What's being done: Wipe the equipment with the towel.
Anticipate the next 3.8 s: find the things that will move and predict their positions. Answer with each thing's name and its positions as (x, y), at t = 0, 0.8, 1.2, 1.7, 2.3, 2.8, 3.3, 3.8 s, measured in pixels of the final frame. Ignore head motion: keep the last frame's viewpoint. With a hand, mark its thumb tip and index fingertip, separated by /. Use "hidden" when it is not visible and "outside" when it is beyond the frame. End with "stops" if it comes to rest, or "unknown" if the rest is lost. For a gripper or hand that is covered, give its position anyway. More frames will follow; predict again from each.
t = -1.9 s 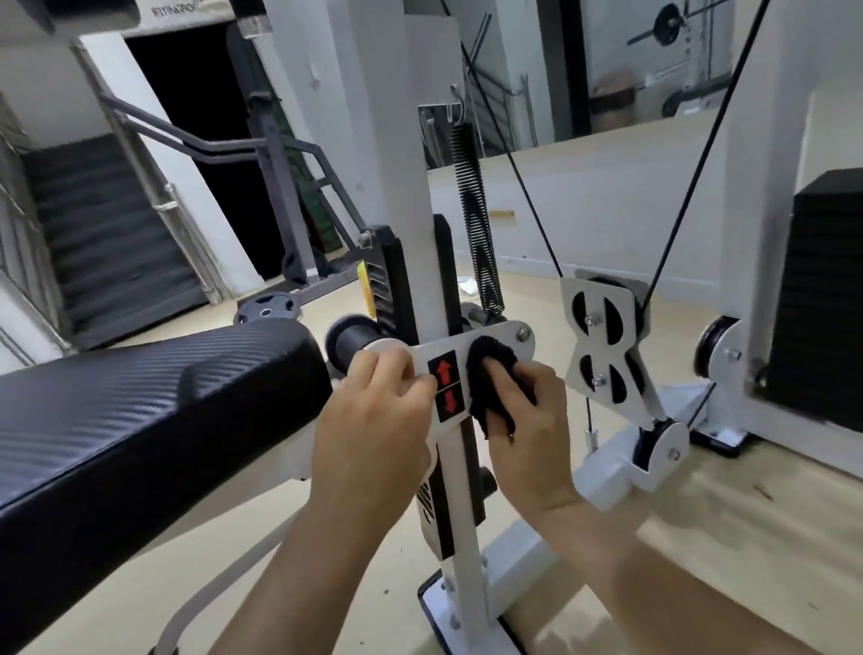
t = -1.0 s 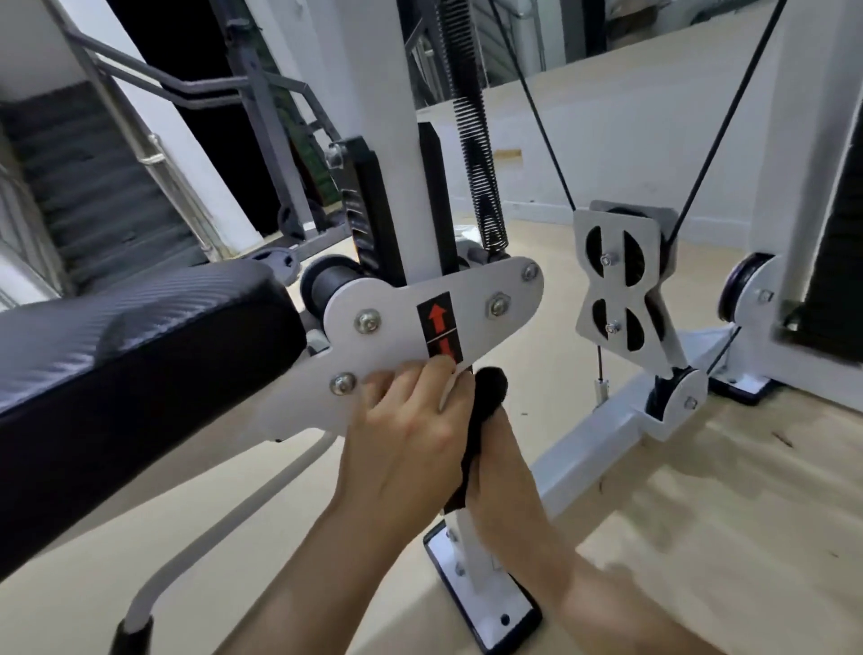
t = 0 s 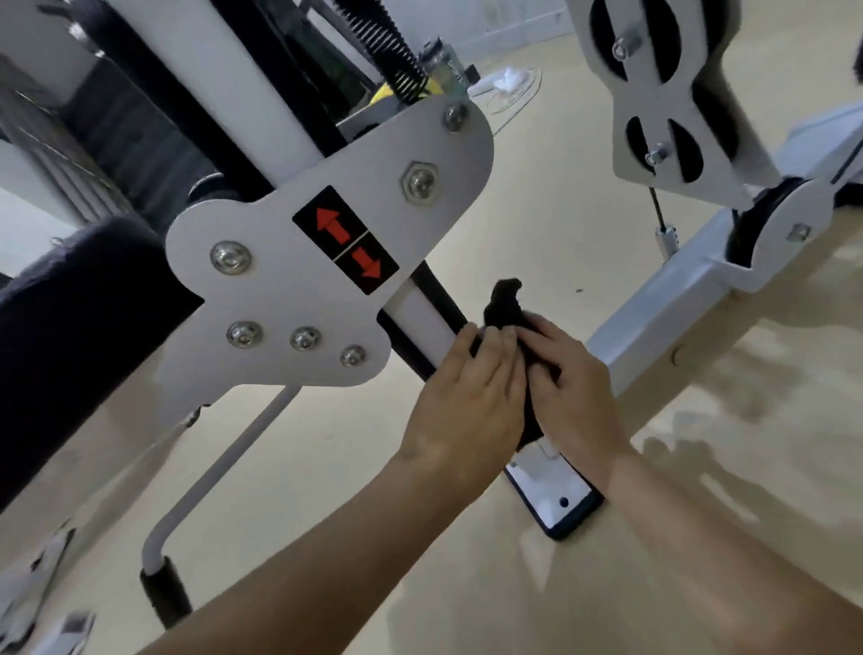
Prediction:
black towel: (512, 324) (523, 383) (519, 397) (559, 373) (655, 415) (402, 143) (435, 189) (334, 247)
left hand: (500, 398)/(515, 333) (529, 461)/(515, 457) (497, 465)/(501, 464) (524, 428)/(517, 418) (587, 393)/(597, 393) (382, 268)/(401, 227) (171, 252)/(174, 221) (195, 322)/(154, 229)
right hand: (542, 354)/(509, 319) (539, 400)/(515, 384) (552, 406)/(525, 396) (612, 382)/(585, 368) (661, 352)/(668, 377) (436, 197)/(386, 126) (285, 249)/(266, 169) (237, 303)/(181, 283)

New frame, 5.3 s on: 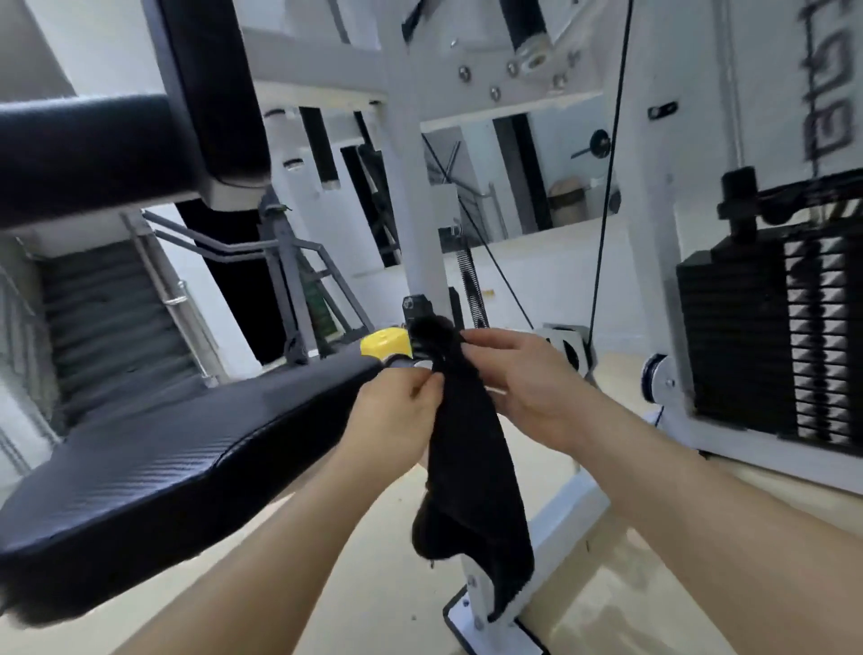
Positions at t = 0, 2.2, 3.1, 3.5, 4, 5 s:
black towel: (472, 466) outside outside outside hidden outside
left hand: (443, 369)/(448, 395) outside outside unknown
right hand: (456, 347)/(443, 337) outside outside unknown

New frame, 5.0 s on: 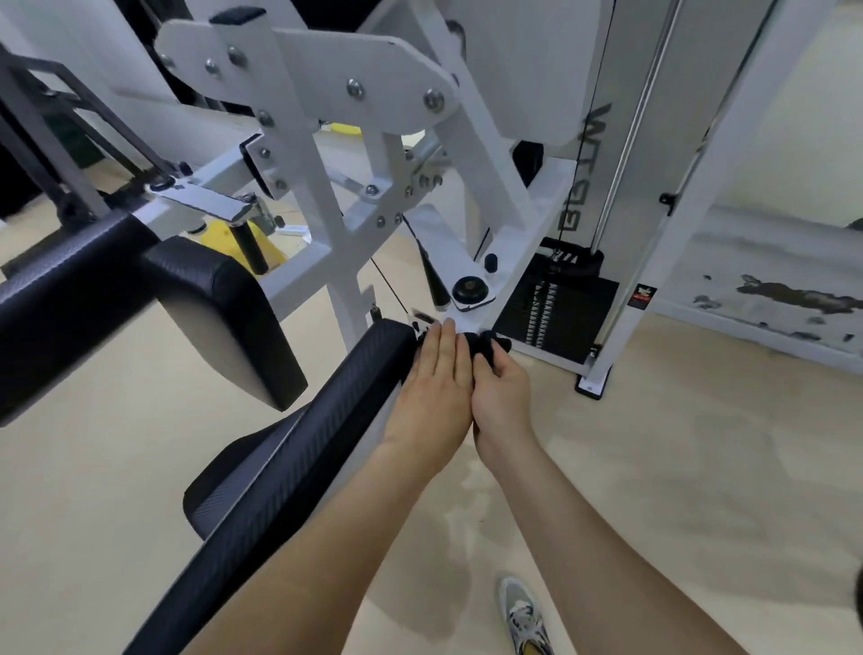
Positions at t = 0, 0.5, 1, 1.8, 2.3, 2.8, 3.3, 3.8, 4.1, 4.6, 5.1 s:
black towel: (480, 348) (496, 339) (443, 273) (466, 279) (522, 248) (506, 295) (518, 242) (524, 248) (534, 205) (549, 174) (544, 198)
left hand: (456, 381)/(462, 326) (455, 304)/(477, 278) (425, 300)/(459, 252) (423, 285)/(441, 271) (523, 235)/(484, 261) (499, 257)/(473, 262) (513, 272)/(519, 223) (523, 281)/(527, 240) (556, 239)/(559, 197) (564, 232)/(551, 188) (562, 241)/(551, 223)
right hand: (476, 355)/(472, 335) (536, 302)/(526, 280) (443, 272)/(446, 247) (492, 284)/(462, 256) (522, 261)/(533, 229) (512, 254)/(493, 266) (520, 239)/(533, 229) (534, 224)/(534, 198) (548, 171)/(546, 170) (563, 171)/(572, 153) (562, 170)/(572, 176)

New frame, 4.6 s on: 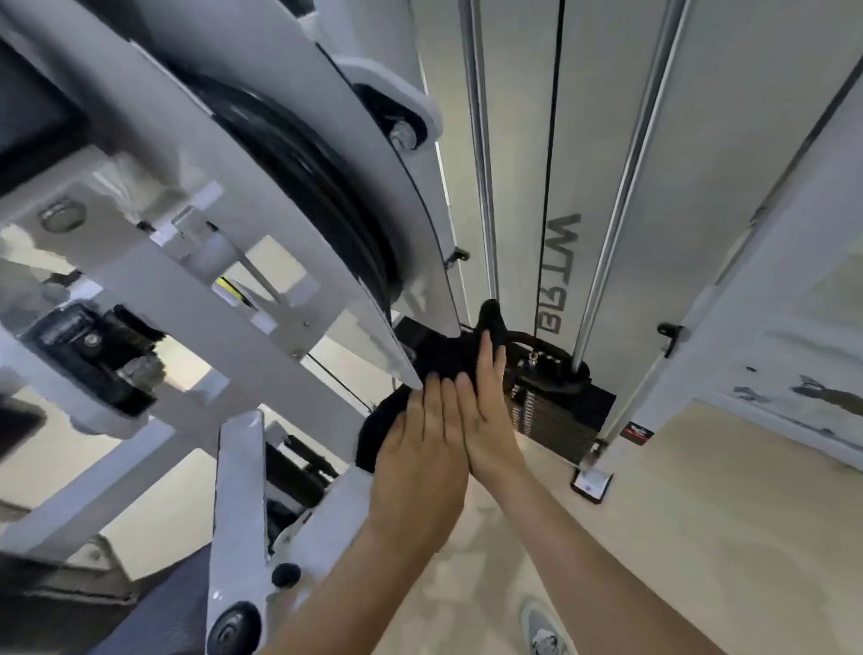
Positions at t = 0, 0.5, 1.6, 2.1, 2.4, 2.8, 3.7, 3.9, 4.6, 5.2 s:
black towel: (440, 367) (437, 395) (373, 464) (360, 424) (362, 425) (344, 467) (261, 381) (262, 341) (204, 306) (152, 315)
left hand: (455, 458)/(441, 387) (440, 488)/(440, 438) (347, 503)/(344, 465) (283, 528)/(292, 519) (311, 524)/(308, 538) (321, 546)/(333, 512) (305, 435)/(298, 365) (264, 370)/(233, 279) (231, 374)/(215, 298) (123, 389)/(128, 345)
right hand: (452, 374)/(481, 330) (467, 353)/(498, 340) (376, 435)/(392, 398) (307, 440)/(292, 370) (317, 439)/(308, 368) (363, 456)/(356, 400) (342, 465)/(338, 404) (304, 419)/(295, 364) (266, 402)/(256, 335) (228, 349)/(198, 302)

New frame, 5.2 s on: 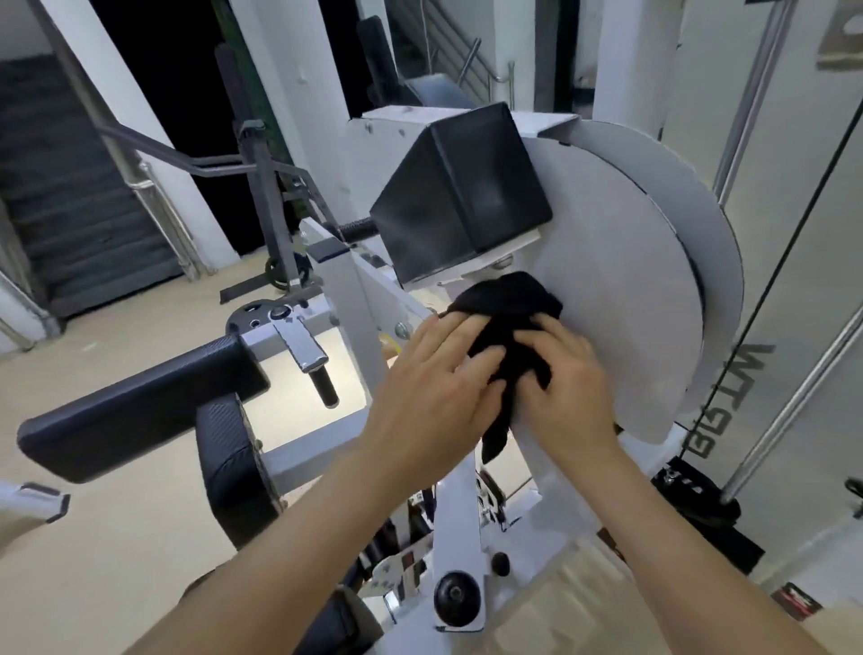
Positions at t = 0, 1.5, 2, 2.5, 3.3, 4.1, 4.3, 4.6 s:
black towel: (502, 331) (422, 304) (432, 328) (429, 313) (425, 466) (444, 380) (425, 385) (404, 433)
left hand: (491, 371)/(492, 345) (332, 294)/(342, 256) (401, 390)/(408, 388) (349, 320)/(353, 320) (359, 420)/(381, 404) (382, 433)/(389, 408) (378, 436)/(390, 403) (353, 438)/(359, 439)
right hand: (529, 368)/(513, 331) (460, 369)/(434, 348) (442, 373)/(431, 388) (377, 319)/(383, 294) (420, 497)/(407, 458) (411, 404)/(408, 396) (434, 399)/(426, 385) (398, 455)/(400, 441)

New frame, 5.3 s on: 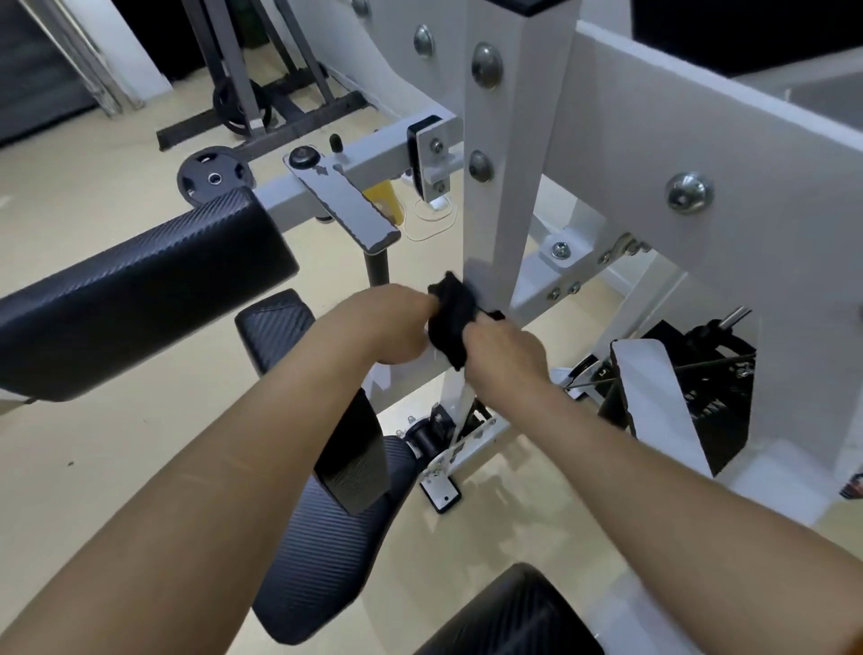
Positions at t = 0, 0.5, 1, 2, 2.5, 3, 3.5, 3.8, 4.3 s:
black towel: (452, 319) (458, 354) (507, 317) (495, 367) (493, 373) (524, 243) (530, 298) (511, 289) (500, 329)
left hand: (408, 329)/(424, 316) (426, 338)/(440, 328) (468, 351)/(459, 358) (439, 328)/(448, 323) (436, 326)/(441, 328) (477, 310)/(473, 312) (521, 294)/(467, 311) (498, 282)/(457, 316) (482, 306)/(452, 307)
right hand: (483, 351)/(469, 344) (489, 362)/(469, 327) (499, 314)/(497, 312) (489, 370)/(486, 369) (472, 384)/(466, 374) (514, 267)/(522, 213) (480, 319)/(511, 301) (490, 318)/(520, 248) (527, 283)/(530, 275)

